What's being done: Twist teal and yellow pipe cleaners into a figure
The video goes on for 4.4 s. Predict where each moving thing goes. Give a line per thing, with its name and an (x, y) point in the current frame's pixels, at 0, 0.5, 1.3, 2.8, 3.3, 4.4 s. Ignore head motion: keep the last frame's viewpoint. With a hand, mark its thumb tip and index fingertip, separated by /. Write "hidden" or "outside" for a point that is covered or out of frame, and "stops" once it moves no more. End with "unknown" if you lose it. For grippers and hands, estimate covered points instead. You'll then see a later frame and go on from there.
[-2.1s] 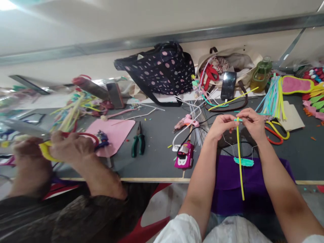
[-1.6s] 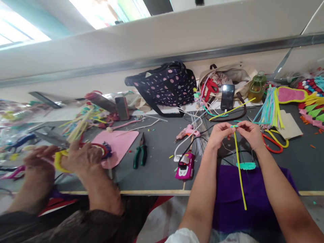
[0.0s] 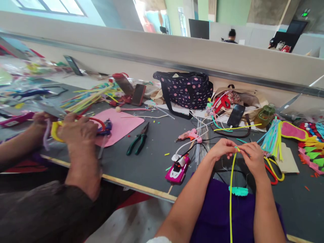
right hand: (240, 150)/(237, 148) (242, 149)/(243, 152) (246, 147)/(246, 146) (244, 149)/(243, 149) (243, 150)/(241, 151) (243, 150)/(240, 150)

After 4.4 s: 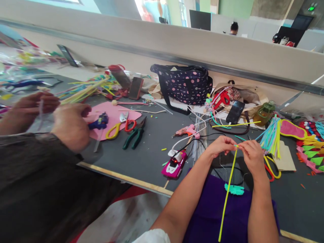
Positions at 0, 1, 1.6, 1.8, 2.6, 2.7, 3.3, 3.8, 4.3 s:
yellow pipe cleaner: (227, 192) (229, 190) (229, 191) (229, 191) (229, 191) (229, 191) (231, 192) (234, 189) (237, 183)
wire frame with teal pipe cleaners: (234, 186) (235, 185) (234, 184) (234, 185) (234, 185) (234, 185) (234, 186) (237, 181) (237, 177)
left hand: (238, 149)/(237, 148) (239, 149)/(238, 147) (240, 148)/(238, 147) (239, 148)/(238, 147) (240, 149)/(238, 148) (240, 148)/(238, 148) (239, 150)/(239, 149) (237, 143)/(237, 142) (234, 140)/(234, 141)
right hand: (241, 147)/(238, 147) (243, 147)/(240, 147) (241, 147)/(240, 147) (242, 147)/(240, 147) (241, 147)/(241, 148) (241, 147)/(240, 148) (240, 147)/(241, 150) (258, 140)/(251, 142) (235, 146)/(234, 149)

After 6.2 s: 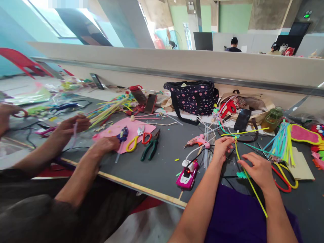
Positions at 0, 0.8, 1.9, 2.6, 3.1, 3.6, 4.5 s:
yellow pipe cleaner: (250, 180) (238, 147) (238, 148) (239, 149) (250, 182) (246, 179) (250, 160)
wire frame with teal pipe cleaners: (242, 172) (236, 163) (239, 171) (237, 166) (243, 176) (240, 175) (251, 161)
left hand: (235, 139)/(235, 140) (236, 139)/(236, 141) (238, 140)/(235, 141) (240, 141)/(237, 143) (240, 141)/(238, 142) (239, 140)/(236, 141) (257, 153)/(257, 154)
right hand: (240, 161)/(242, 158) (240, 158)/(238, 152) (241, 158)/(240, 157) (242, 157)/(241, 158) (240, 155)/(239, 158) (237, 159)/(237, 161) (259, 147)/(258, 150)

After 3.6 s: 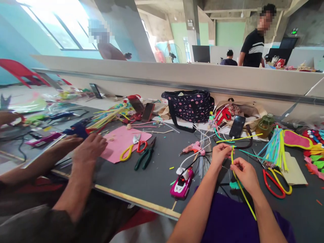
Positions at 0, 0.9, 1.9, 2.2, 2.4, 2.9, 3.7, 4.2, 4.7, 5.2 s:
yellow pipe cleaner: (240, 186) (244, 166) (257, 155) (261, 161) (268, 183) (270, 202) (254, 231) (254, 225) (252, 227) (241, 180)
wire frame with teal pipe cleaners: (234, 182) (245, 167) (248, 166) (246, 164) (248, 163) (254, 191) (241, 217) (243, 212) (248, 217) (247, 221)
left hand: (233, 147)/(231, 148) (250, 158)/(251, 160) (252, 164)/(249, 163) (249, 163)/(247, 162) (250, 159)/(245, 158) (257, 187)/(252, 177) (243, 173)/(240, 171) (242, 168)/(238, 169) (244, 169)/(242, 170) (245, 172)/(242, 172)
right hand: (232, 166)/(232, 168) (253, 153)/(252, 156) (261, 153)/(260, 155) (275, 157)/(270, 160) (263, 158)/(262, 164) (259, 180)/(260, 189) (247, 214)/(246, 219) (250, 213)/(251, 220) (242, 185)/(246, 190) (244, 184)/(242, 188)

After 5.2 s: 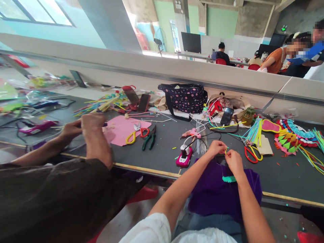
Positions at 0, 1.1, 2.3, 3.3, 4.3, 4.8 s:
yellow pipe cleaner: (226, 153) (241, 174) (245, 174) (239, 166) (230, 169) (233, 168)
right hand: (227, 155)/(226, 157) (230, 154)/(228, 155) (232, 154)/(230, 156) (236, 158)/(234, 158) (240, 168)/(236, 165) (236, 162)/(235, 158)

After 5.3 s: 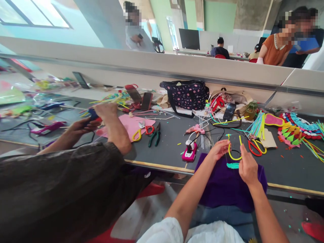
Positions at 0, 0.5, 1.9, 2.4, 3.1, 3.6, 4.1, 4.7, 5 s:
yellow pipe cleaner: (235, 159) (239, 142) (231, 143) (234, 133) (231, 136) (230, 135) stops
wire frame with teal pipe cleaners: (233, 163) (234, 150) (231, 147) (228, 142) (230, 147) (231, 149) stops
left hand: (230, 143)/(229, 142) (231, 132)/(231, 132) (226, 131)/(225, 131) (220, 127)/(219, 128) (225, 130)/(224, 130) (227, 131)/(226, 132) stops
right hand: (242, 160)/(241, 146) (247, 136)/(249, 127) (239, 133)/(235, 135) (250, 132)/(251, 134) (241, 135)/(238, 132) (233, 137)/(232, 139) (234, 139)/(232, 139) (232, 138)/(230, 138) (232, 136)/(230, 137)

